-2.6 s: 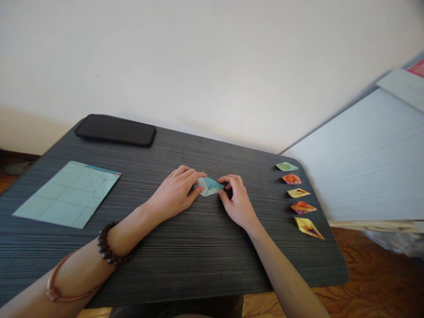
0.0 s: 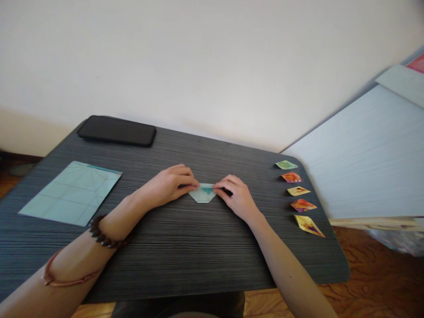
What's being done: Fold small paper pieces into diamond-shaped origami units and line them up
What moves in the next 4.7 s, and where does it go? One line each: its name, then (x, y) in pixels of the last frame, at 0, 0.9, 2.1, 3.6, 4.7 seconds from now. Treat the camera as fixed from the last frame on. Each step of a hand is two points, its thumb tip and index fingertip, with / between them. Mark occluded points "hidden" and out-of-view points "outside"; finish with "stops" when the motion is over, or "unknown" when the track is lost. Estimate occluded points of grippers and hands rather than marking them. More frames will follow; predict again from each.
left hand: (196, 187)/(199, 187) (193, 199)/(203, 192) (195, 195)/(200, 192) (180, 189)/(198, 184) (199, 188)/(200, 185)
right hand: (216, 190)/(213, 188) (219, 197)/(210, 192) (211, 190)/(212, 190) (210, 190)/(211, 189) (227, 193)/(217, 181)

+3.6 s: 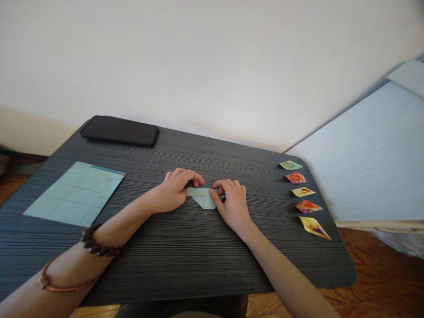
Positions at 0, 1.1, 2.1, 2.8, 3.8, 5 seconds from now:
light teal folded origami paper: (205, 197) (210, 197) (210, 193) (210, 183) stops
left hand: (182, 190)/(201, 185) (202, 189)/(202, 186) (207, 193)/(207, 182) (200, 189)/(204, 187) (199, 183)/(195, 183) (198, 183)/(194, 184)
right hand: (213, 191)/(214, 190) (230, 194)/(220, 182) (220, 193)/(218, 190) (225, 191)/(217, 192) (226, 187)/(225, 188) (226, 187)/(227, 189)

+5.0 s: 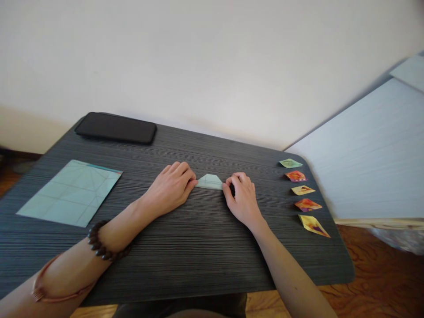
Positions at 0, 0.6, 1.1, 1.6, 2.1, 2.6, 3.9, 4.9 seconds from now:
left hand: (197, 182)/(193, 183) (196, 183)/(190, 183) (193, 182)/(201, 180) (193, 183)/(206, 183) (194, 183)/(208, 187) (193, 184)/(205, 185) (205, 184)/(205, 183) (191, 184)/(198, 182)

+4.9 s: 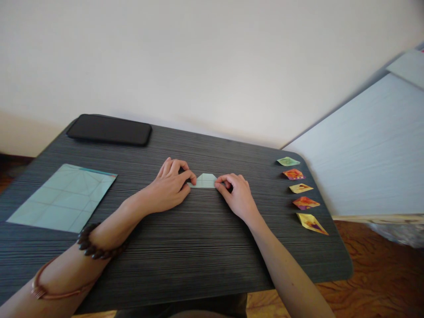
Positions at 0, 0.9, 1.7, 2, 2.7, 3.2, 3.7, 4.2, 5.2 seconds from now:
light teal folded origami paper: (205, 181) (205, 183) (206, 182) (204, 183) (208, 179) (200, 185) (200, 187) (201, 181) (200, 186)
left hand: (188, 185)/(195, 183) (199, 183)/(204, 173) (199, 183)/(207, 172) (204, 188)/(206, 180) (200, 180)/(204, 177) (204, 188)/(207, 184) (203, 189)/(207, 187) (202, 185)/(204, 182) (203, 189)/(207, 188)

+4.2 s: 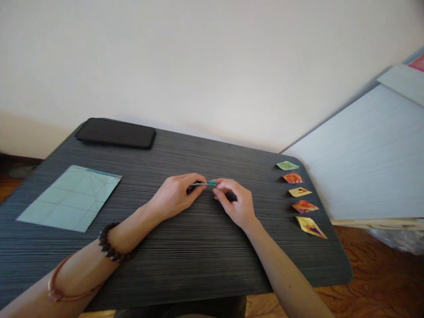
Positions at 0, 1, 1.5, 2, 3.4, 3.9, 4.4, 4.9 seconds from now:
light teal folded origami paper: (203, 184) (201, 188) (202, 190) (201, 190) (193, 189) (184, 206) (190, 192) (193, 193)
left hand: (204, 187)/(205, 184) (205, 191)/(209, 190) (205, 191)/(209, 189) (204, 191)/(210, 189) (209, 193)/(209, 194) (209, 197)/(208, 203) (207, 195)/(207, 198) (206, 195)/(208, 197)
right hand: (218, 193)/(217, 189) (218, 190)/(213, 189) (218, 190)/(213, 189) (219, 189)/(214, 188) (214, 196)/(212, 192) (214, 201)/(209, 198) (213, 202)/(211, 197) (213, 199)/(212, 202)

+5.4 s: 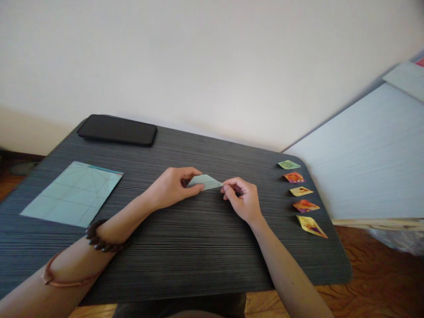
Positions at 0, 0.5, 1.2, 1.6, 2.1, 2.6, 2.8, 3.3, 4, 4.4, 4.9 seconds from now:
light teal folded origami paper: (204, 183) (217, 182) (222, 189) (224, 189) (224, 189) (225, 192) (224, 189) (221, 190) (222, 189) (220, 188) (220, 186)
left hand: (203, 187)/(205, 183) (206, 183)/(199, 174) (205, 186)/(204, 182) (204, 186)/(205, 182) (204, 187)/(206, 184) (203, 185)/(208, 185) (203, 182)/(206, 183) (205, 181)/(205, 175) (203, 183)/(204, 182) (204, 181)/(202, 178) (203, 185)/(207, 182)
right hand: (225, 188)/(222, 191) (224, 184)/(224, 185) (217, 192)/(214, 186) (219, 191)/(214, 186) (219, 190)/(214, 186) (219, 192)/(212, 188) (219, 190)/(213, 187) (215, 193)/(211, 189) (218, 191)/(212, 188) (214, 192)/(214, 184) (215, 192)/(218, 181)

